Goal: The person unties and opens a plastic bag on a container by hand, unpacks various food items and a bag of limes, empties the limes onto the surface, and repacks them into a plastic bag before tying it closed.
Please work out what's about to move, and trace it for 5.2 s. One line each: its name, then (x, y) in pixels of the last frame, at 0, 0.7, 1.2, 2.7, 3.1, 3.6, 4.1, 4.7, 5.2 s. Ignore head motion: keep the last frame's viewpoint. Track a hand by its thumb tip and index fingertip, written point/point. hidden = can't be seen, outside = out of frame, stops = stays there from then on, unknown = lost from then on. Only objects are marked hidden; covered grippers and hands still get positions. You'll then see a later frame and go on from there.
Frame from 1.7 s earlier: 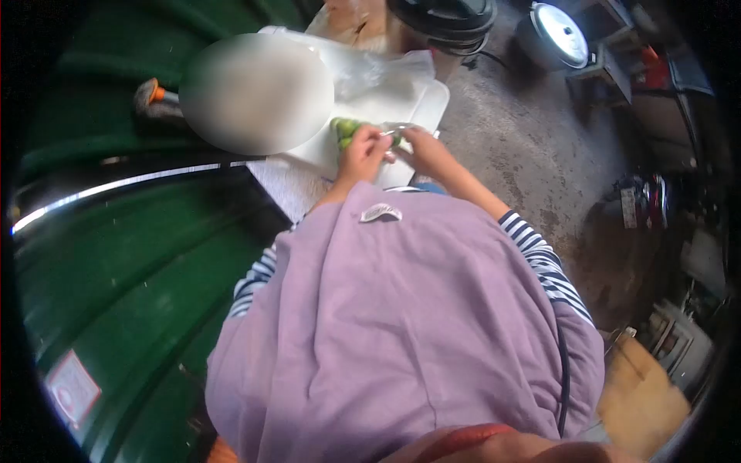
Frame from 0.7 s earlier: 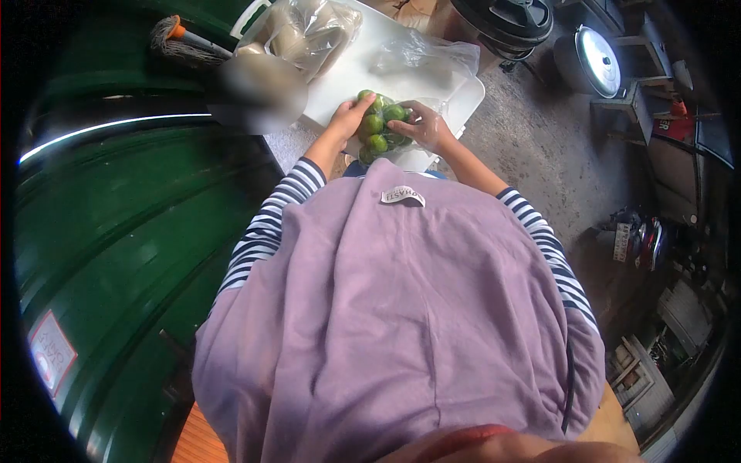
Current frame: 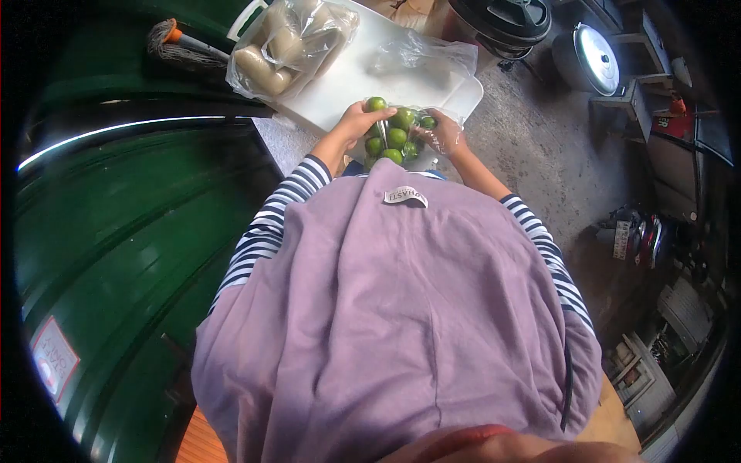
clear plastic bag of limes: (395, 132) (389, 120) (393, 116) (392, 109) stops
left hand: (394, 113)/(386, 108) (394, 115)/(366, 88) (371, 129)/(371, 113) (403, 142)/(402, 110) (386, 143)/(384, 123) (349, 127)/(349, 114) (348, 111)/(351, 96) (356, 95)/(360, 76) (375, 94)/(387, 76)
right hand: (412, 129)/(425, 116) (415, 116)/(427, 111) stops

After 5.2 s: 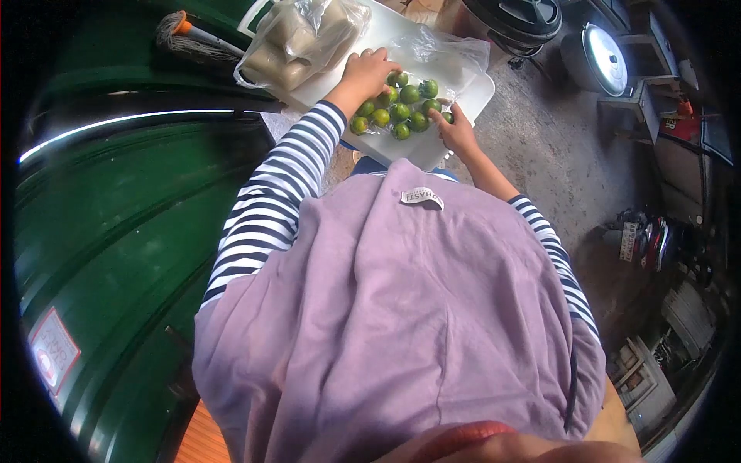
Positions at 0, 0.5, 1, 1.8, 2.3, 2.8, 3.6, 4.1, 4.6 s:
clear plastic bag of limes: (398, 105) (400, 103) (401, 103) (400, 102) (402, 103) (394, 102) (380, 95) (396, 103) (480, 129)
left hand: (386, 89)/(399, 70) (377, 122)/(395, 110) (384, 125)/(403, 111) (399, 137)/(423, 123) (399, 138)/(422, 123) (434, 119)/(427, 117) (385, 118)/(383, 98) (354, 89)/(345, 71) (512, 16)/(516, 51)
right hand: (430, 111)/(439, 106) (429, 111)/(438, 105) (429, 112)/(439, 106) (431, 114)/(437, 106) (462, 117)/(448, 107) (442, 102)/(442, 95) (408, 57)/(405, 53) (432, 92)/(425, 71) (515, 36)/(482, 24)

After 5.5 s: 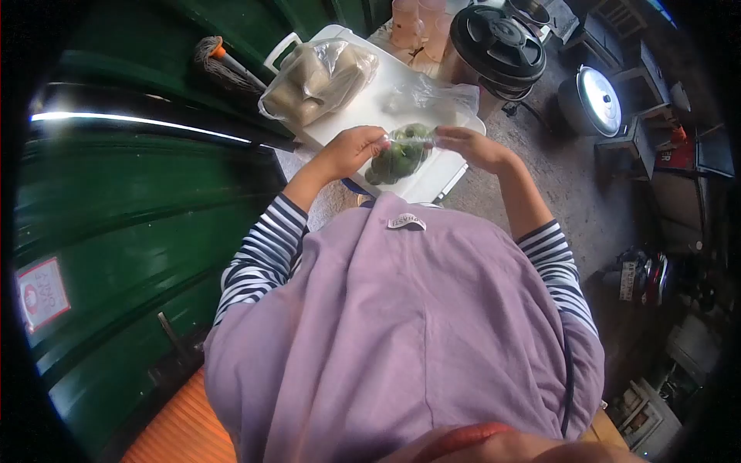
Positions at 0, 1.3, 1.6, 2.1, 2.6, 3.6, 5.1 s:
left hand: (385, 147)/(380, 147) (388, 126)/(401, 124) (383, 126)/(398, 124) (384, 133)/(396, 139) (394, 153)/(402, 143) (389, 132)/(398, 128) (385, 151)/(390, 138)
right hand: (436, 141)/(432, 135) (392, 139)/(402, 123) (397, 134)/(400, 126) (393, 153)/(390, 140) (395, 155)/(394, 142) (407, 141)/(412, 139) (395, 154)/(398, 142)

